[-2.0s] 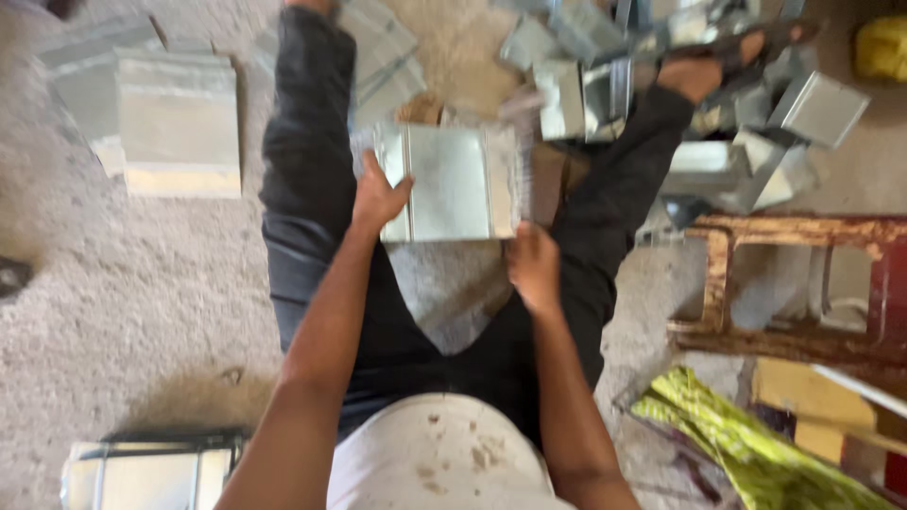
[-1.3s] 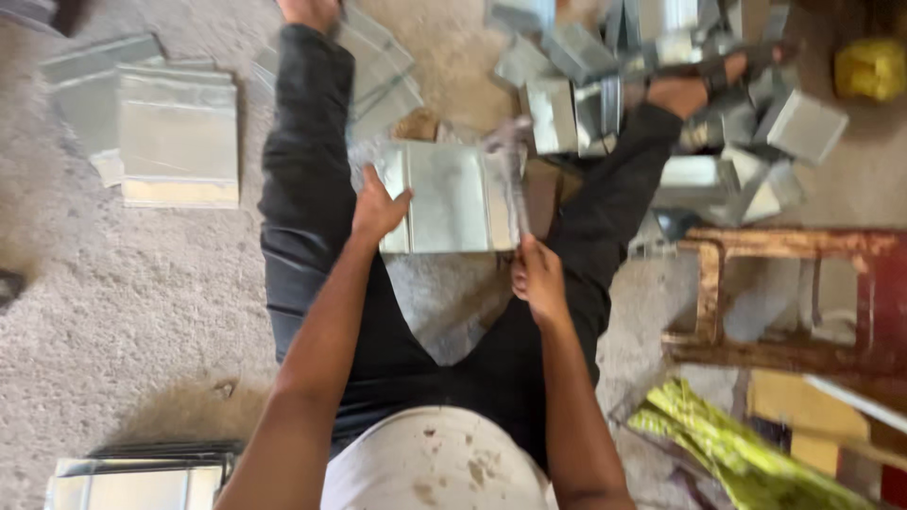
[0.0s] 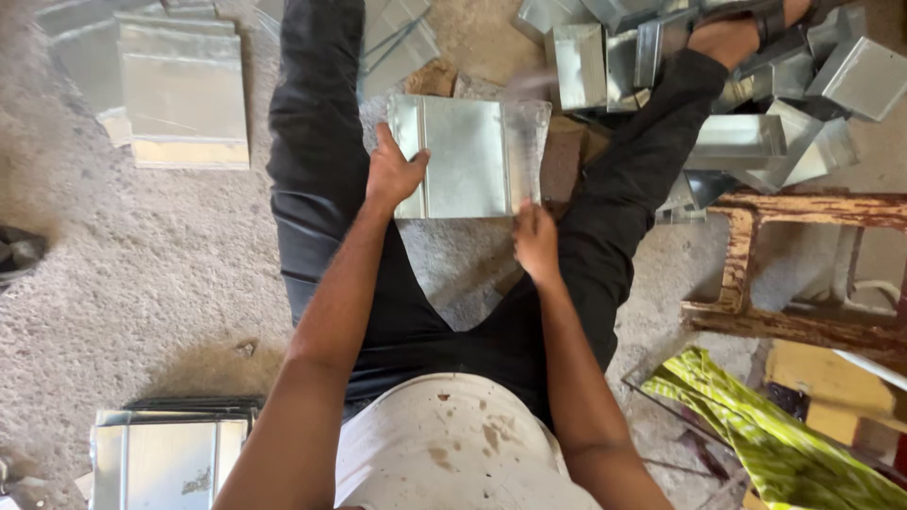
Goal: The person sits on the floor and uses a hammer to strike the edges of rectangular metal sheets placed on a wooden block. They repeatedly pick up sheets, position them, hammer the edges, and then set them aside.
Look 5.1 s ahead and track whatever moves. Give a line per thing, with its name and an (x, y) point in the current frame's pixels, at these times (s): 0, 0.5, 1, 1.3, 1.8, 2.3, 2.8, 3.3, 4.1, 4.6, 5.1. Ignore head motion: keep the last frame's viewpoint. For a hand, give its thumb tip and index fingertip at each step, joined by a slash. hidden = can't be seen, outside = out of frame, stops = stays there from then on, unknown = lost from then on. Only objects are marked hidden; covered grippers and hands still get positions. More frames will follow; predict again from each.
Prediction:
creased galvanized metal sheet: (465, 157) (455, 145) (448, 138) (445, 149) (450, 129) (448, 120) (445, 110) (434, 115) (440, 128) (442, 123) (439, 114)
steel hammer: (527, 159) (656, 201) (519, 217) (558, 239) (543, 197) (533, 210) (548, 231) (546, 230) (538, 157) stops
left hand: (426, 153)/(391, 133) (417, 140)/(383, 110) (404, 134)/(372, 109) (402, 155)/(375, 119) (399, 143)/(381, 89) (394, 128)/(377, 79) (389, 148)/(375, 122) (384, 125)/(370, 94) (387, 106)/(376, 64) (388, 99)/(379, 56) (382, 93)/(368, 57)
right hand: (536, 200)/(526, 210) (603, 263)/(586, 239) (511, 220)/(526, 203) (547, 267)/(570, 232) (534, 219)/(556, 188) (529, 220)/(558, 196) (539, 219)/(564, 204) (530, 226)/(563, 205) (532, 173)/(550, 129) (531, 181)/(555, 141) (531, 187)/(553, 150)

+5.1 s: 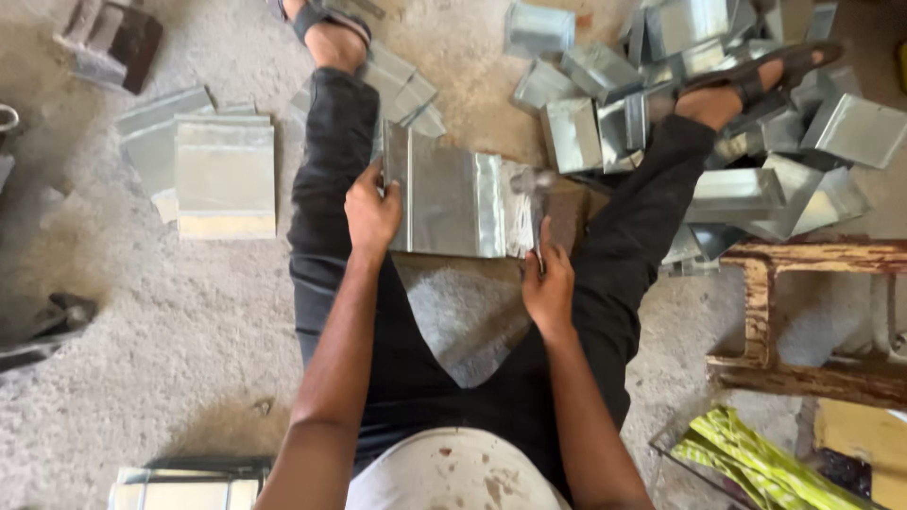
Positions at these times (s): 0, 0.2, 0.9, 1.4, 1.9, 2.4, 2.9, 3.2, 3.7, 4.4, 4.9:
creased galvanized metal sheet: (444, 197) (444, 195) (444, 175) (445, 166) (473, 194) (486, 190) (480, 203) (489, 199) (454, 179) stops
steel hammer: (537, 231) (532, 242) (535, 242) (526, 261) (570, 287) (571, 281) (563, 278) (562, 277) (547, 256) (559, 278) (515, 271)
left hand: (393, 184)/(381, 156) (397, 179)/(384, 156) (392, 160)/(382, 130) (395, 155)/(389, 128) (439, 269)/(428, 268) (455, 167)/(430, 158) (440, 254)/(429, 259) (444, 181)/(412, 162) (407, 186)/(392, 167) (420, 186)/(395, 158) (415, 188)/(395, 159)
right hand: (530, 254)/(546, 221) (526, 255)/(538, 223) (526, 265)/(543, 233) (521, 280)/(532, 245) (562, 286)/(582, 266) (561, 280)/(583, 259) (553, 281)/(578, 259) (548, 277)/(569, 256) (543, 281)/(526, 284) (550, 317)/(548, 317) (525, 295)/(517, 306)

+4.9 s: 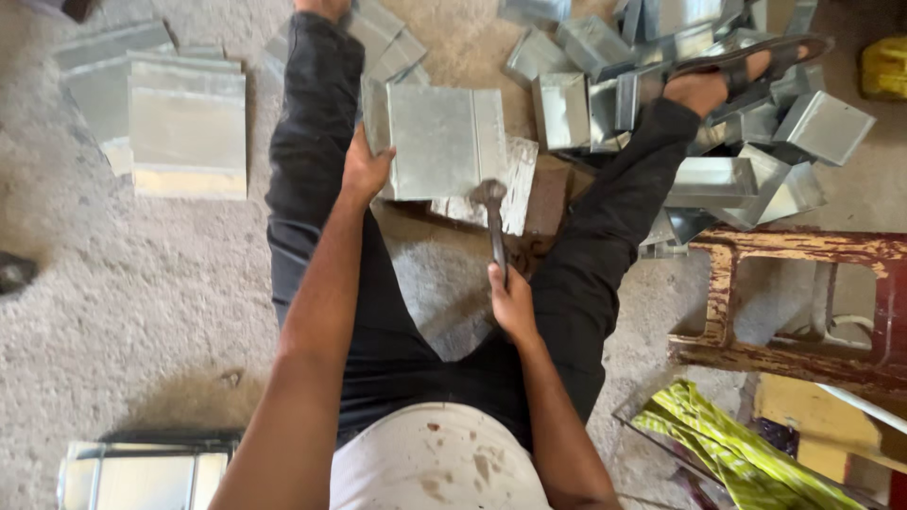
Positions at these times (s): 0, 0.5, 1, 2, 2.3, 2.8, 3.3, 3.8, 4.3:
creased galvanized metal sheet: (435, 142) (441, 149) (439, 151) (449, 162) (444, 163) (446, 175) stops
steel hammer: (497, 244) (769, 430) (793, 290) (567, 247) (699, 235) (543, 232) (603, 270) (826, 374) (649, 212)
left hand: (394, 154)/(372, 122) (399, 157)/(376, 126) (397, 160)/(369, 129) (405, 169)/(375, 141) (400, 171)/(375, 144) (402, 173)/(371, 145) stops
right hand: (508, 268)/(499, 279) (693, 395)/(669, 340) (726, 325)/(666, 303) (545, 288)/(532, 278) (662, 306)/(624, 293) (547, 259)/(533, 277) (549, 309)/(554, 293) (760, 374)/(713, 325) (628, 270)/(606, 276)

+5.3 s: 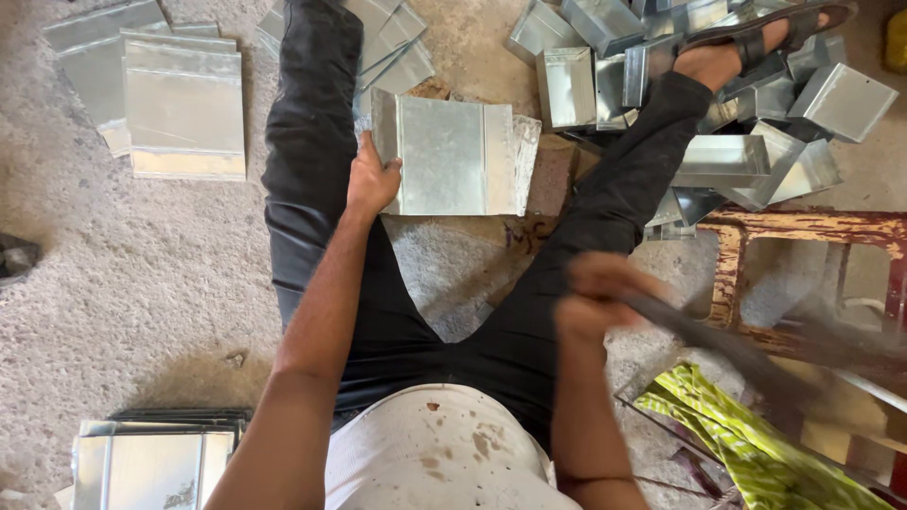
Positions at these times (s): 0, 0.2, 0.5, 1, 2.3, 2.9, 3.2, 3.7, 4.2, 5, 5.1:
creased galvanized metal sheet: (444, 156) (444, 158) (443, 157) (441, 156) (447, 155) (449, 170) (449, 168) (455, 178) stops
steel hammer: (716, 343) (517, 206) (826, 347) (621, 165) (560, 174) (537, 188) (840, 322) (668, 169) (533, 195) (657, 170) (814, 299)
left hand: (397, 161)/(367, 130) (398, 158)/(365, 125) (395, 160)/(365, 129) (394, 165)/(362, 133) (400, 167)/(369, 136) (398, 170)/(366, 137) (401, 173)/(369, 142) (405, 179)/(373, 146) (405, 181)/(372, 149) (408, 192)/(376, 159) (408, 189)/(379, 157)
right hand: (634, 322)/(614, 273) (527, 239)/(513, 250) (776, 370)/(728, 305) (603, 226)/(583, 250) (561, 230)/(553, 242) (539, 220)/(528, 239) (801, 340)/(756, 273) (649, 243)/(602, 250) (544, 227)/(526, 246) (624, 244)/(607, 248) (747, 315)/(701, 281)

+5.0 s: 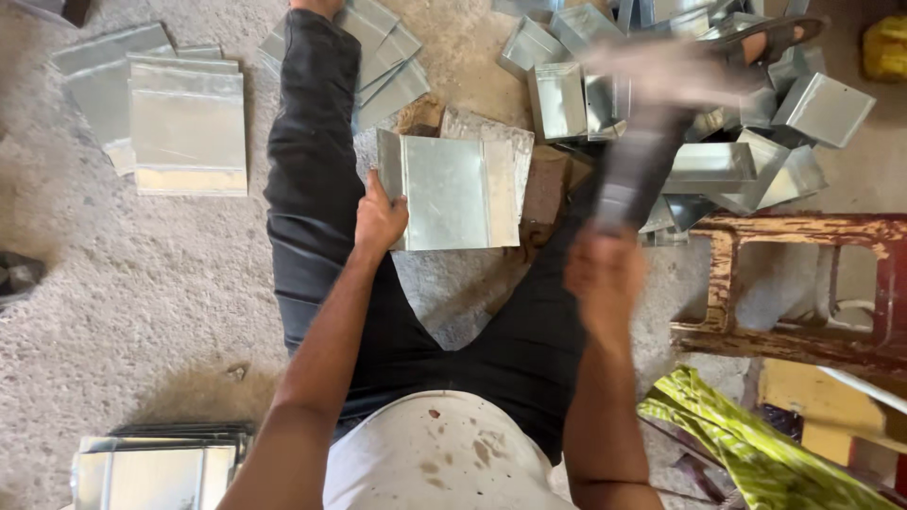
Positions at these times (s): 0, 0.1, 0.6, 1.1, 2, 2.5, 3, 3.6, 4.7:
creased galvanized metal sheet: (448, 191) (450, 191) (448, 193) (442, 193) (447, 201) (508, 154) (465, 150) (446, 144) (455, 191)
steel hammer: (631, 163) (779, 272) (548, 177) (497, 203) (563, 174) (561, 222) (560, 215) (559, 231) (533, 220)
left hand: (402, 201)/(371, 171) (402, 198)/(374, 169) (401, 202)/(371, 174) (400, 201)/(370, 172) (400, 206)/(369, 178) (498, 218)/(514, 201) (485, 228)/(505, 188) (494, 158)/(482, 119) (490, 182)/(484, 146)
right hand: (604, 235)/(589, 241) (717, 291)/(675, 264) (561, 232)/(540, 243) (512, 228)/(506, 229) (558, 221)/(544, 237) (544, 235)/(539, 248) (557, 231)/(544, 245) (547, 249)/(543, 261) (528, 244)/(522, 260)

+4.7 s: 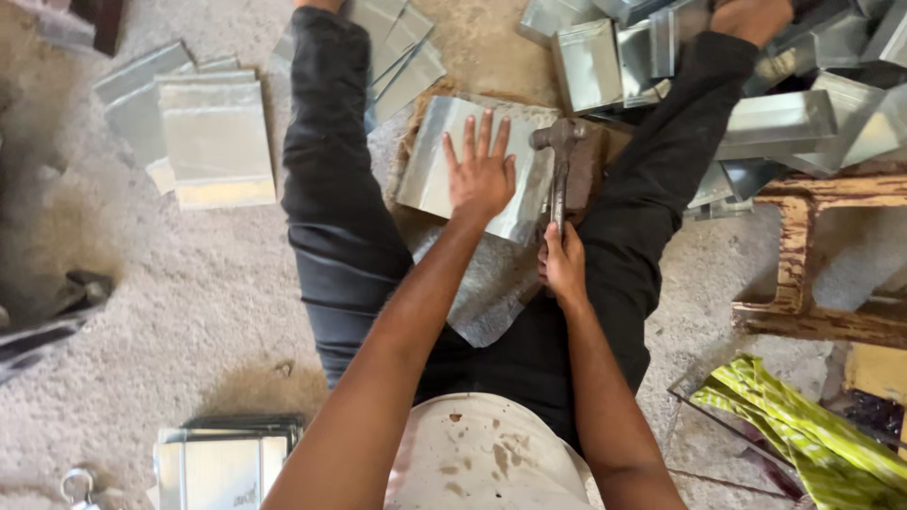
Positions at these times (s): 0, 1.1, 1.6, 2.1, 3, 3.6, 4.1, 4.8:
steel hammer: (558, 195) (620, 176) (554, 162) (770, 251) (576, 170) (541, 188) (820, 343) (734, 258)
left hand: (510, 155)/(504, 116) (503, 145)/(501, 107) (499, 142)/(499, 104) (493, 144)/(492, 106) (493, 138)/(485, 101) (495, 143)/(485, 102) (492, 140)/(482, 102) (489, 142)/(477, 103)
right hand: (553, 221)/(548, 238) (607, 217)/(589, 215) (579, 181)/(570, 191) (672, 237)/(659, 207) (574, 209)/(560, 223) (555, 219)/(549, 223) (737, 330)/(715, 262) (629, 265)/(620, 236)

